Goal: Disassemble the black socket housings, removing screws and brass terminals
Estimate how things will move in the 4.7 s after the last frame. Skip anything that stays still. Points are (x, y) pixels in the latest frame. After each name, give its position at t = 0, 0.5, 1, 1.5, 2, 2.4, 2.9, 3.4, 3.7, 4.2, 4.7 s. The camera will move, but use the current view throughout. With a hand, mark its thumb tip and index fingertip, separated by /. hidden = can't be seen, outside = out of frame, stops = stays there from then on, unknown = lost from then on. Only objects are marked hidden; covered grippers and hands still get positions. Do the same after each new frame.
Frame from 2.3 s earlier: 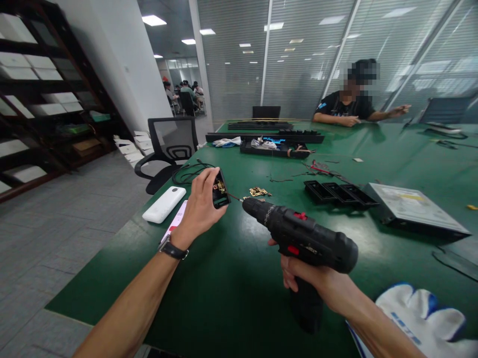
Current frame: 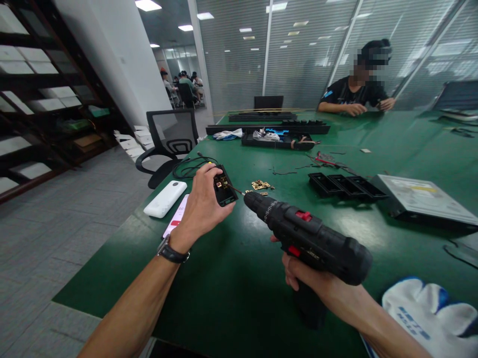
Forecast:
black cordless drill: (308, 237) (307, 238) (306, 239) (302, 240) (300, 239) (299, 239) (298, 238) (298, 238) (297, 237) (264, 275) (272, 270)
black socket housing: (224, 187) (223, 186) (225, 188) (228, 194) (229, 194) (229, 194) (231, 195) (232, 196) (233, 197) (238, 203) (232, 204)
left hand: (231, 201)/(224, 173) (230, 200)/(225, 172) (232, 200)/(229, 173) (234, 205)/(232, 178) (235, 207)/(234, 177) (235, 208)/(234, 178) (236, 209)/(236, 179) (238, 211)/(238, 180) (238, 211)/(239, 181) (233, 215)/(250, 186) (234, 221)/(245, 186)
right hand: (282, 255)/(275, 236) (281, 256)/(273, 239) (281, 255)/(274, 239) (283, 261)/(278, 258) (284, 259)/(276, 248) (284, 258)/(275, 249) (284, 257)/(274, 248) (285, 255)/(273, 244) (285, 256)/(272, 242) (290, 286)/(280, 270) (297, 267)/(272, 239)

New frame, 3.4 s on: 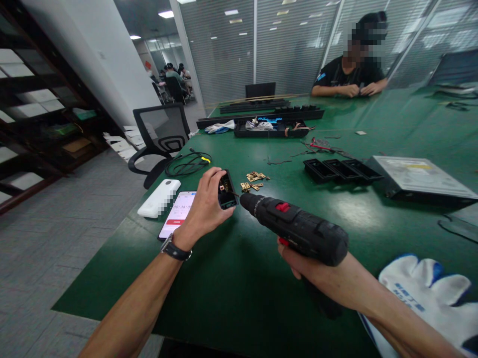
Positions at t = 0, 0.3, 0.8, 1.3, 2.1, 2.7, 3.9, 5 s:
black cordless drill: (292, 227) (291, 226) (262, 265) (269, 260) (295, 218) (289, 246) (287, 217) (287, 218)
black socket housing: (226, 190) (227, 190) (233, 196) (228, 197) (221, 199) (225, 202) stops
brass terminal: hidden hidden hidden hidden (240, 162) (217, 192) (224, 194) (225, 197)
left hand: (232, 204)/(229, 173) (233, 205)/(231, 174) (229, 208)/(243, 179) (230, 215)/(238, 179) (233, 210)/(225, 181) (218, 184)/(223, 181) (227, 192)/(225, 191) (227, 200)/(228, 199)
right hand: (280, 245)/(268, 235) (280, 246)/(267, 233) (288, 274)/(277, 259) (294, 255)/(268, 230) (307, 233)/(290, 199) (293, 244)/(272, 220) (299, 231)/(282, 203) (298, 231)/(281, 205)

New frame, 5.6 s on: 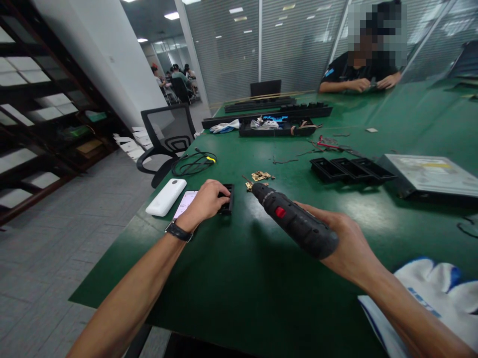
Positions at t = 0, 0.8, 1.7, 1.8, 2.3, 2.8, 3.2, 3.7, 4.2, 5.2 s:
black cordless drill: (294, 220) (291, 220) (295, 213) (294, 213) (294, 214) (305, 202) (304, 202) (305, 202) (305, 216) (308, 214)
small screw: hidden hidden hidden hidden hidden hidden hidden (249, 174) (236, 162) (229, 162)
left hand: (230, 200)/(231, 199) (228, 200)/(230, 197) (230, 200)/(232, 198) (229, 197)/(233, 198) (233, 199)/(234, 199) (250, 189)/(250, 186) (248, 192)/(253, 189) (246, 178)/(250, 177) (232, 162)/(235, 158) (229, 163)/(227, 161)
right hand: (306, 234)/(287, 205) (305, 235)/(284, 207) (305, 232)/(291, 204) (305, 232)/(290, 205) (304, 232)/(291, 206) (309, 224)/(301, 203) (308, 222)/(300, 206) (308, 222)/(300, 203) (300, 233)/(290, 207) (297, 234)/(301, 236)

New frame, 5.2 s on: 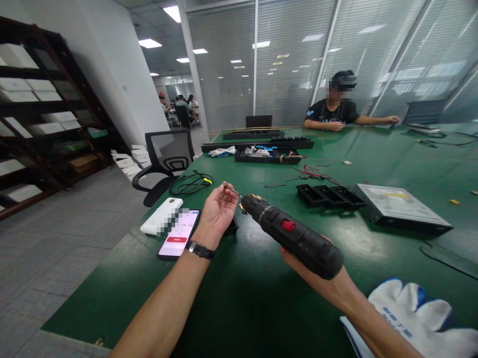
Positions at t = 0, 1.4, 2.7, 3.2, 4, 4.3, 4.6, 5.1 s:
black cordless drill: (292, 234) (300, 223) (292, 232) (289, 234) (286, 240) (285, 241) (284, 242) (281, 247)
black socket housing: (231, 225) (226, 219) (225, 211) (229, 212) (233, 213) (232, 211) (231, 207) (229, 204)
small screw: (226, 185) (223, 188) (222, 210) (226, 210) (236, 210) (235, 209) hidden hidden
left hand: (225, 186)/(224, 184) (235, 235)/(223, 196) (231, 226)/(223, 195) (234, 228)/(227, 195) (235, 229)/(232, 197) (235, 227)/(232, 196) (233, 221)/(227, 192) (229, 217)/(222, 190)
right hand: (284, 252)/(287, 254) (283, 244)/(271, 234) (283, 260)/(285, 264) (282, 263)/(271, 249) (281, 256)/(266, 243) (279, 257)/(264, 239) (277, 259)/(261, 244) (261, 274)/(255, 263)

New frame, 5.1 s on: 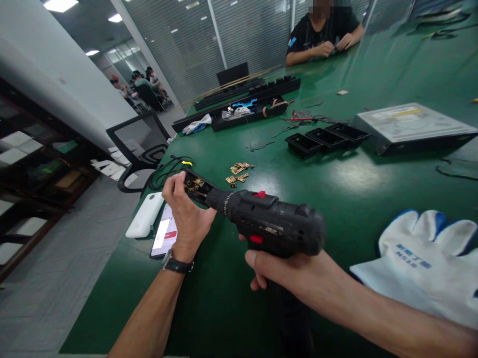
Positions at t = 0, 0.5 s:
black cordless drill: (269, 221) (271, 232)
right hand: (247, 260)/(241, 247) (239, 260)/(232, 253)

